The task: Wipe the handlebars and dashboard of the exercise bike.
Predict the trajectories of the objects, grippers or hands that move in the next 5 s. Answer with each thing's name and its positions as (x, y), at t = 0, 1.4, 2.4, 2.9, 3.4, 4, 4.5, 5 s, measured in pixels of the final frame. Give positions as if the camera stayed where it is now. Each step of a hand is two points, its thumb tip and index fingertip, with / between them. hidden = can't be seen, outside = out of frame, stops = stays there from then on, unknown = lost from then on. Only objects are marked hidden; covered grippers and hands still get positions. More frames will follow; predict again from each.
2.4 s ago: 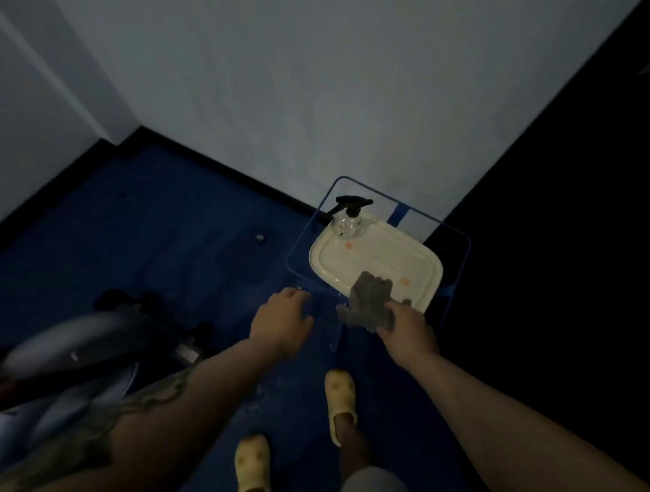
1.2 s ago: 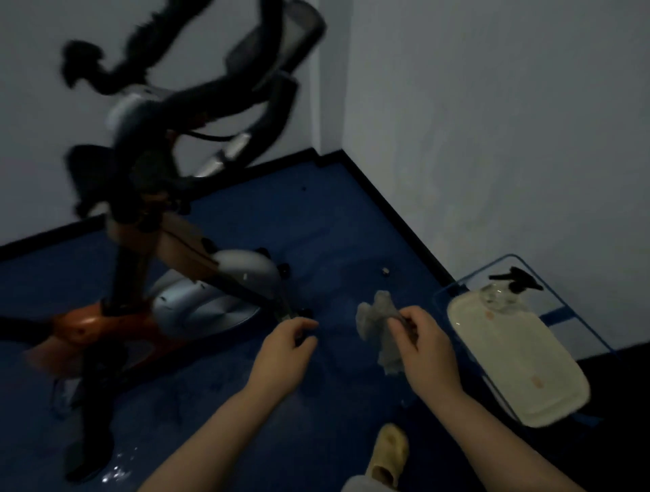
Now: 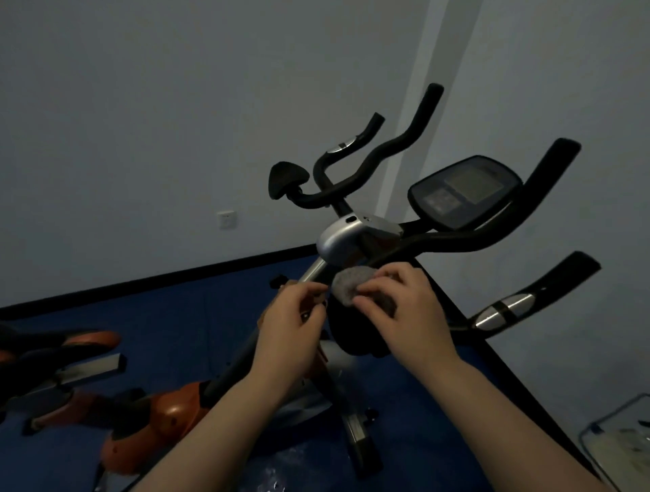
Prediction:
gray cleaning cloth: (355, 285) (375, 287) (396, 277) (486, 305) (595, 263) (581, 260) (587, 287) (571, 265)
left hand: (320, 305)/(328, 286) (356, 278)/(363, 275) (372, 267)/(370, 280) (463, 289)/(475, 287) (523, 284)/(535, 289) (531, 291)/(530, 292) (526, 290)/(529, 290) (517, 292)/(524, 292)
right hand: (355, 301)/(359, 291) (370, 294)/(375, 290) (402, 282)/(398, 267) (491, 319)/(491, 303) (597, 272)/(601, 253) (593, 267)/(583, 247) (584, 281)/(617, 263) (565, 281)/(593, 254)

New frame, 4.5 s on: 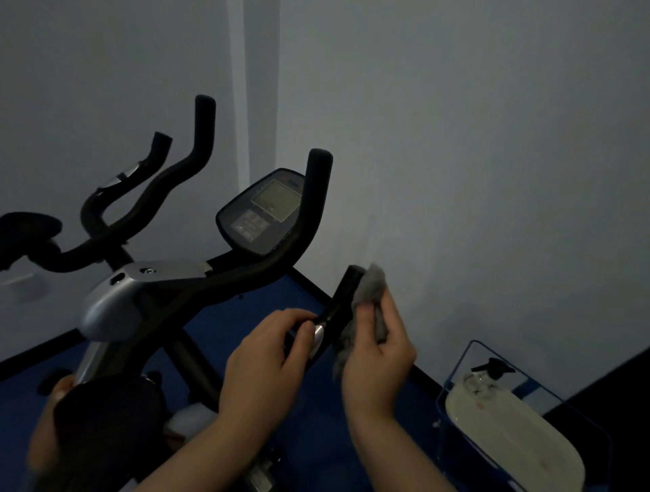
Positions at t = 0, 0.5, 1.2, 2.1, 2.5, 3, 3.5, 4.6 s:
gray cleaning cloth: (366, 304) (346, 285) (313, 323) (189, 328) (187, 331) (184, 376) (282, 344) (113, 353)
left hand: (311, 327)/(318, 322) (305, 329)/(314, 325) (194, 373)/(217, 362) (110, 369)/(133, 362) (113, 369)/(139, 360) (148, 380)/(163, 361) (159, 369)/(179, 359) (99, 401)/(99, 384)
right hand: (362, 298)/(382, 272) (345, 303)/(360, 269) (304, 366)/(285, 338) (175, 333)/(196, 344) (176, 334)/(193, 335) (187, 391)/(206, 357) (275, 354)/(285, 338) (128, 363)/(112, 351)

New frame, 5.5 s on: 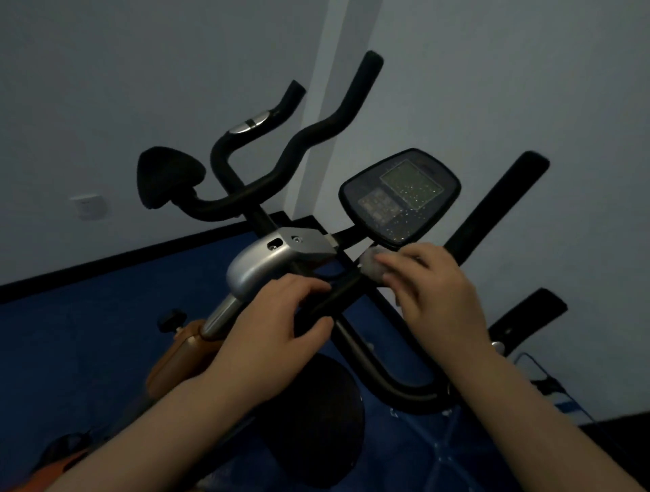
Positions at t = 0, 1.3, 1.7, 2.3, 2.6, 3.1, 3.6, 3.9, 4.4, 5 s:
gray cleaning cloth: (374, 264) (453, 245) (526, 157) (531, 187) (511, 174) (461, 240) (361, 268) (377, 262) (319, 290) (320, 278)
left hand: (334, 318)/(338, 283) (406, 254)/(422, 248) (426, 252)/(423, 250) (429, 251)/(422, 252) (426, 250)/(415, 254) (397, 254)/(394, 259) (335, 285)/(348, 270) (322, 303)/(334, 289) (303, 333)/(309, 315) (300, 331)/(305, 312)
right hand: (390, 274)/(384, 256) (455, 247)/(448, 242) (539, 142)/(531, 134) (540, 179)/(567, 154) (513, 187)/(515, 168) (462, 246)/(462, 228) (359, 275)/(355, 253) (367, 273)/(365, 255) (316, 301)/(305, 287) (312, 292)/(311, 285)

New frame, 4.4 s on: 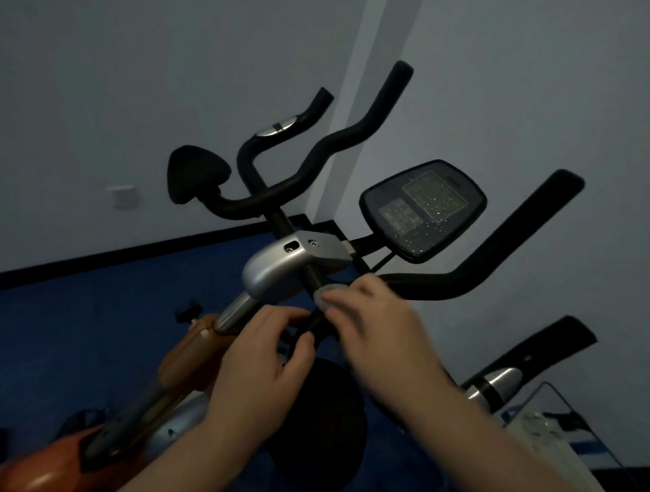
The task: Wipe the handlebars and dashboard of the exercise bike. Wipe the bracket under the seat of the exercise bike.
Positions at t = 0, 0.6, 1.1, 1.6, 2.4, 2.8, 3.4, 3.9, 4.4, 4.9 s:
gray cleaning cloth: (330, 296) (332, 284) (309, 285) (316, 274) (327, 284) (321, 281) (323, 301) outside outside hidden
left hand: (311, 337)/(318, 320) (308, 335)/(314, 317) (307, 337)/(311, 323) (310, 340)/(310, 325) (311, 341)/(312, 326) (311, 340)/(312, 329) (308, 349)/(313, 328) outside outside unknown
right hand: (326, 306)/(316, 292) (323, 297)/(323, 290) (294, 298)/(293, 288) (309, 276)/(319, 270) (317, 281)/(318, 279) (309, 278)/(314, 273) (316, 303)/(316, 290) outside outside unknown

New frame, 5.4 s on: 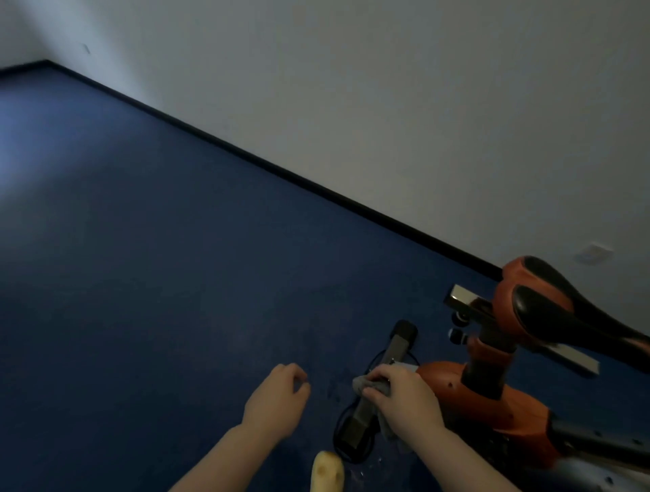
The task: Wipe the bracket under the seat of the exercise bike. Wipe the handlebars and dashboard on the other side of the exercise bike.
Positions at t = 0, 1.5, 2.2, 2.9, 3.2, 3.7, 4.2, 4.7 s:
gray cleaning cloth: (372, 389) (447, 199) (512, 170) (588, 208) outside outside outside outside
left hand: (308, 377)/(308, 373) (423, 176)/(424, 180) (496, 156)/(497, 160) (583, 189)/(584, 195) outside outside outside outside
right hand: (362, 387)/(364, 379) (445, 195)/(448, 197) (511, 166)/(512, 170) (591, 205)/(592, 208) outside outside outside outside

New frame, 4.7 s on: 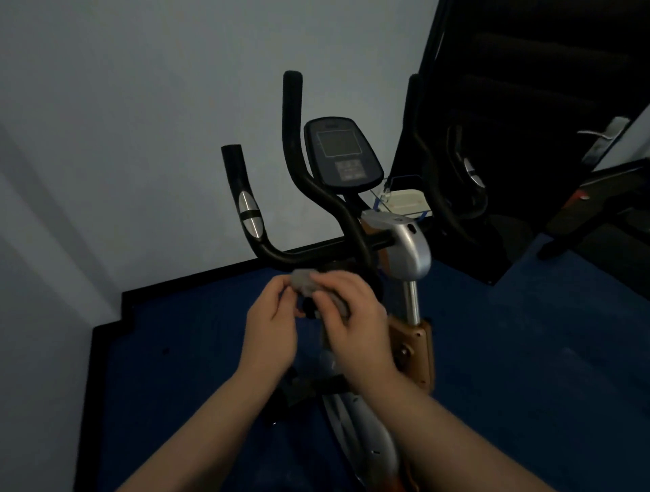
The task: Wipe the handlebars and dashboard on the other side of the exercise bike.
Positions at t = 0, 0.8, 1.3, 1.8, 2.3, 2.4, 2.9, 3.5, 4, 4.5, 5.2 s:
gray cleaning cloth: (310, 285) (359, 265) (342, 362) (342, 266) (334, 279) (360, 280) (367, 233) (354, 222) (319, 178) (307, 168) (312, 77)
left hand: (291, 287)/(311, 286) (314, 270)/(330, 263) (317, 272)/(332, 267) (316, 272)/(328, 266) (324, 261)/(332, 258) (331, 257)/(334, 250) (344, 245)/(338, 236) (343, 243)/(343, 236) (253, 151)/(253, 134) (246, 140)/(255, 146) (246, 141)/(254, 144)
right hand: (319, 293)/(314, 277) (369, 280)/(364, 257) (363, 323)/(372, 312) (338, 280)/(345, 261) (337, 302)/(326, 279) (365, 287)/(359, 267) (362, 243)/(363, 232) (345, 231)/(348, 224) (310, 179)/(313, 176) (301, 178)/(307, 173) (308, 84)/(308, 77)

